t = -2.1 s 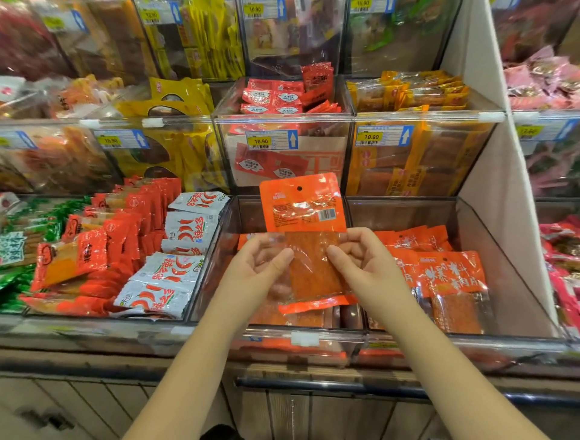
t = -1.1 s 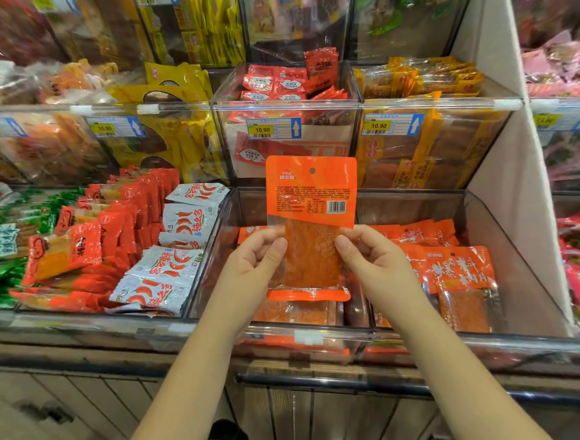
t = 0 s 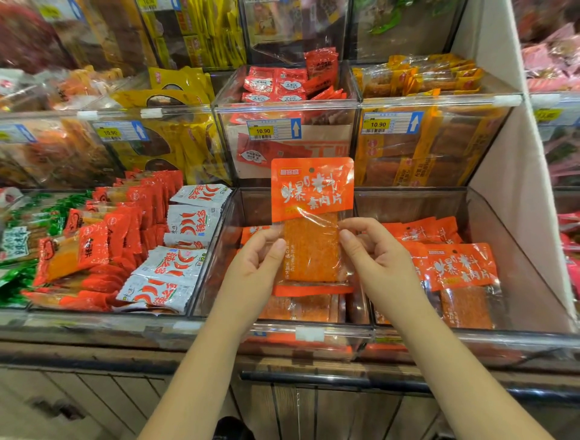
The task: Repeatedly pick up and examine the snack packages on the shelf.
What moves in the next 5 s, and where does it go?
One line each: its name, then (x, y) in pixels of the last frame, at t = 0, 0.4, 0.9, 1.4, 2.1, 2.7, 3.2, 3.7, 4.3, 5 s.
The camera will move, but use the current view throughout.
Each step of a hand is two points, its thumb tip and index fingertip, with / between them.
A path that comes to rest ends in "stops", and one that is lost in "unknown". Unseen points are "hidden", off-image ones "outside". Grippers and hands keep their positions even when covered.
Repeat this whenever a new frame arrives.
orange snack packet: (313, 227) (312, 226) (309, 222) (360, 225) (391, 235) stops
orange snack packet: (274, 307) (274, 307) (274, 307) (274, 307) (274, 307) (274, 307) (268, 279) (273, 261) (314, 233) (311, 229)
left hand: (282, 240)/(295, 232) (287, 244)/(295, 231) (285, 246)/(290, 228) (301, 258)/(301, 250) (443, 316)/(373, 235) (295, 265)/(281, 249) (279, 299)/(240, 261) (272, 265)/(254, 253) (290, 239)/(297, 233) (288, 241)/(292, 233)
right hand: (344, 235)/(337, 228) (347, 233)/(337, 232) (345, 235)/(335, 229) (363, 233)/(363, 203) (370, 240)/(384, 229) (358, 230)/(363, 219) (326, 264)/(359, 217) (332, 250)/(357, 216) (338, 237)/(337, 226) (335, 240)/(330, 231)

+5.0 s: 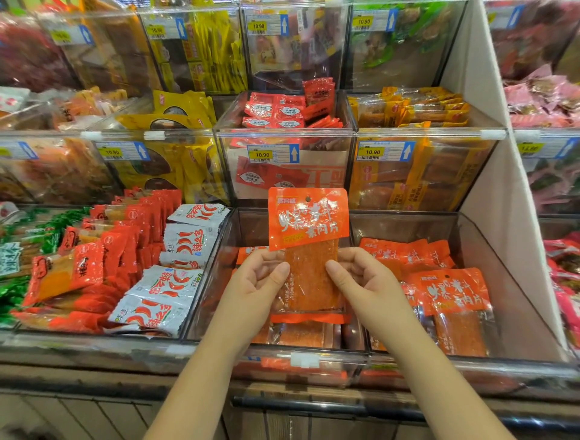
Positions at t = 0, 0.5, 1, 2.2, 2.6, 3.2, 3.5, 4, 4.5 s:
orange snack packet: (308, 256) (311, 258) (318, 258) (304, 256) (304, 259) (357, 246) (433, 250) (432, 262) (435, 269)
left hand: (284, 264)/(289, 256) (286, 266)/(287, 255) (316, 278)/(309, 259) (279, 261)/(284, 244) (283, 265)/(282, 245) (280, 264)/(285, 259) (431, 332)/(367, 260) (450, 348)/(375, 264) (414, 339)/(388, 290)
right hand: (330, 264)/(326, 255) (341, 254)/(327, 255) (333, 260)/(323, 250) (329, 265)/(332, 247) (330, 265)/(334, 252) (361, 253)/(367, 216) (419, 253)/(434, 237) (412, 262)/(426, 257) (423, 261)/(429, 266)

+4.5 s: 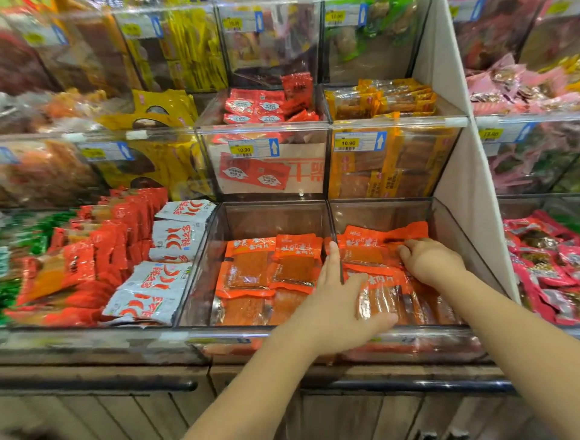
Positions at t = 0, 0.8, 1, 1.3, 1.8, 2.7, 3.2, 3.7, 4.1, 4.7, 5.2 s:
orange snack packet: (248, 267) (249, 264) (248, 254) (270, 247) (281, 247) (276, 247) (270, 244) (274, 242) (275, 241) (277, 245) (282, 244)
left hand: (387, 311)/(365, 271) (263, 274)/(229, 241) (259, 265)/(226, 228) (286, 270)/(242, 216) (264, 257)/(268, 251) (262, 250)/(263, 243) (271, 262)/(277, 246) (254, 252)/(262, 241) (254, 253)/(263, 244) (255, 254)/(261, 245) (258, 257)/(261, 248)
right hand: (399, 243)/(406, 247) (302, 265)/(330, 224) (306, 260)/(330, 225) (293, 240)/(296, 226) (310, 237)/(302, 237) (303, 241)/(295, 243) (301, 243)/(296, 234) (298, 248)/(302, 238) (302, 245)/(302, 243) (303, 246)/(302, 240) (308, 246)/(306, 215)

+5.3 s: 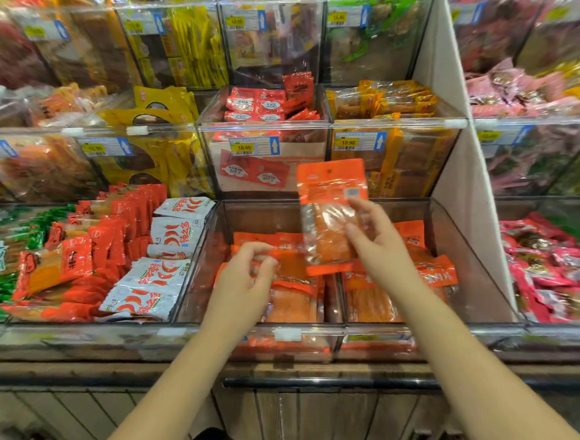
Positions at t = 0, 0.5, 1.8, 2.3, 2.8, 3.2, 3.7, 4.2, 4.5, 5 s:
orange snack packet: (332, 218) (363, 244) stops
orange snack packet: (290, 263) (290, 263) (297, 257) (283, 235) (281, 238) (275, 235) (275, 231) (275, 228) (270, 232) (276, 232)
left hand: (271, 257)/(275, 247) (404, 316)/(337, 242) (302, 264)/(274, 250) (285, 241)/(265, 235) (260, 252)/(266, 244) (255, 244)/(263, 236) (252, 244)/(265, 236) (256, 247)/(258, 231) (281, 258)/(280, 238) (255, 246)/(264, 234)
right hand: (347, 224)/(346, 197) (359, 244)/(375, 237) (311, 257)/(336, 220) (314, 232)/(323, 214) (309, 234)/(300, 230) (303, 240)/(295, 236) (308, 235)/(296, 233) (300, 244)/(291, 238) (298, 243)/(281, 240) (303, 244)/(303, 223)

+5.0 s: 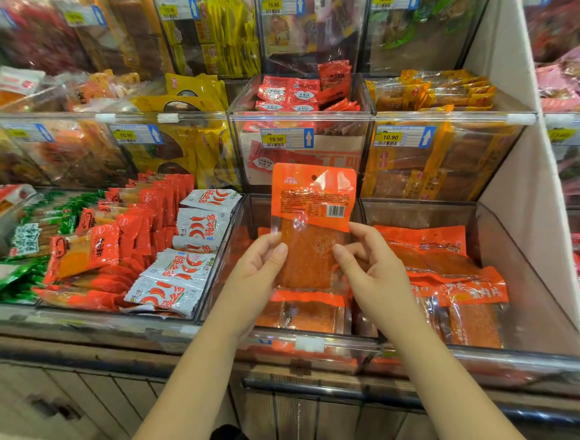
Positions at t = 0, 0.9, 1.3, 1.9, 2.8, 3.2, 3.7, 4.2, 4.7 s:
orange snack packet: (310, 234) (313, 242) (313, 246) (335, 249) (453, 253) stops
orange snack packet: (270, 296) (270, 296) (270, 296) (270, 296) (270, 296) (270, 296) (268, 293) (269, 243) (324, 236)
left hand: (285, 246)/(293, 234) (289, 250)/(297, 250) (286, 250)/(298, 247) (300, 260)/(296, 252) (464, 332)/(398, 267) (344, 285)/(342, 259) (281, 305)/(250, 271) (280, 246)/(244, 191) (304, 258)/(300, 248)
right hand: (336, 248)/(338, 224) (342, 246)/(339, 245) (343, 246)/(339, 247) (344, 250)/(349, 211) (432, 251)/(443, 249) (406, 240)/(408, 239) (330, 271)/(356, 231) (335, 256)/(344, 228) (349, 237)/(337, 245)

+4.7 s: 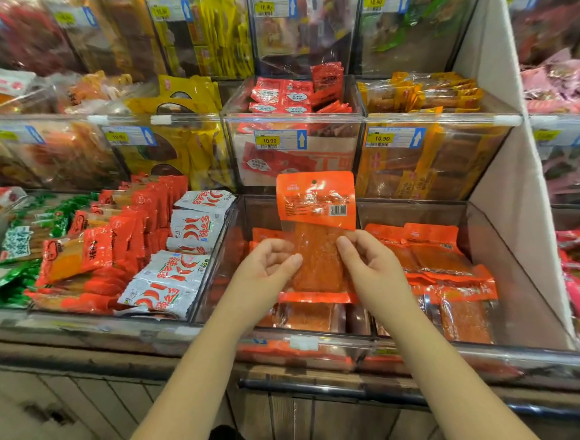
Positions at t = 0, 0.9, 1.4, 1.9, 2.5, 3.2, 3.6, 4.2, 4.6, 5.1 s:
orange snack packet: (316, 237) (313, 230) (304, 236) (309, 235) (310, 236) (399, 220) (395, 249) (395, 249) (400, 250) (400, 250)
orange snack packet: (309, 314) (309, 314) (309, 314) (309, 314) (309, 314) (309, 314) (309, 314) (309, 314) (316, 294) (319, 292)
left hand: (297, 259)/(294, 249) (279, 246)/(289, 245) (308, 260)/(310, 238) (282, 247)/(286, 231) (280, 251)/(288, 239) (346, 276)/(338, 250) (439, 327)/(372, 251) (377, 298)/(369, 264) (320, 313)/(271, 264) (308, 300)/(288, 291)
right hand: (342, 238)/(330, 246) (339, 244)/(329, 240) (331, 250)/(318, 242) (331, 251)/(334, 237) (339, 248)/(335, 244) (401, 238)/(400, 212) (391, 251)/(403, 243) (396, 244)/(399, 248) (337, 267)/(362, 229) (339, 269)/(363, 231)

